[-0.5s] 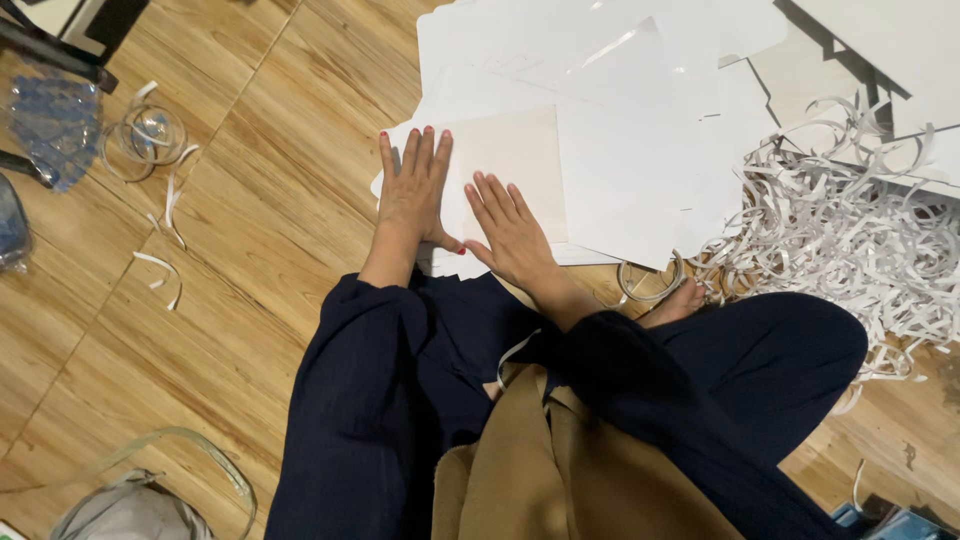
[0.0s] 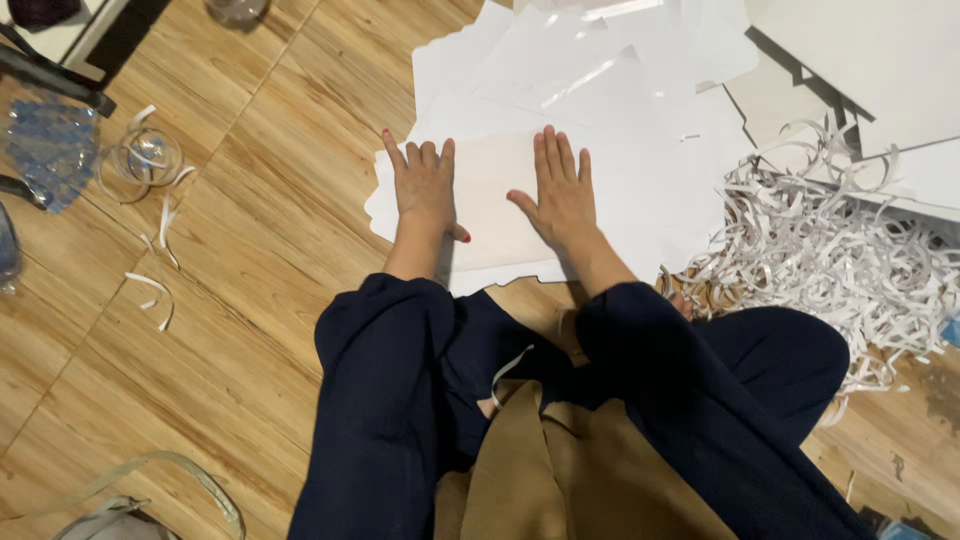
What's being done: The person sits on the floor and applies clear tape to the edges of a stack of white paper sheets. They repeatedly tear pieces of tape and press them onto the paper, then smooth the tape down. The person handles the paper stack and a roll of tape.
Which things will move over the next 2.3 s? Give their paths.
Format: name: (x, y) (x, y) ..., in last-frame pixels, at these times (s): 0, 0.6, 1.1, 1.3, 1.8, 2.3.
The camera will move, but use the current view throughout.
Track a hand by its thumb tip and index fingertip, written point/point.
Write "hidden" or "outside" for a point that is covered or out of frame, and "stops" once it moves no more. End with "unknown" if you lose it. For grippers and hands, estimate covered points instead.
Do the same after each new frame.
small cream paper sheet: (495, 199) (508, 204) (669, 240) (654, 205) (563, 184) (552, 185)
left hand: (466, 243)/(448, 143) (470, 246)/(437, 154) (532, 264)/(501, 208) (548, 283)/(505, 220) (538, 198)/(537, 209) (510, 203)/(503, 212)
right hand: (506, 191)/(539, 139) (541, 217)/(555, 227) (666, 221)/(673, 226) (651, 231)/(661, 230) (545, 207)/(549, 205) (556, 192)/(591, 146)

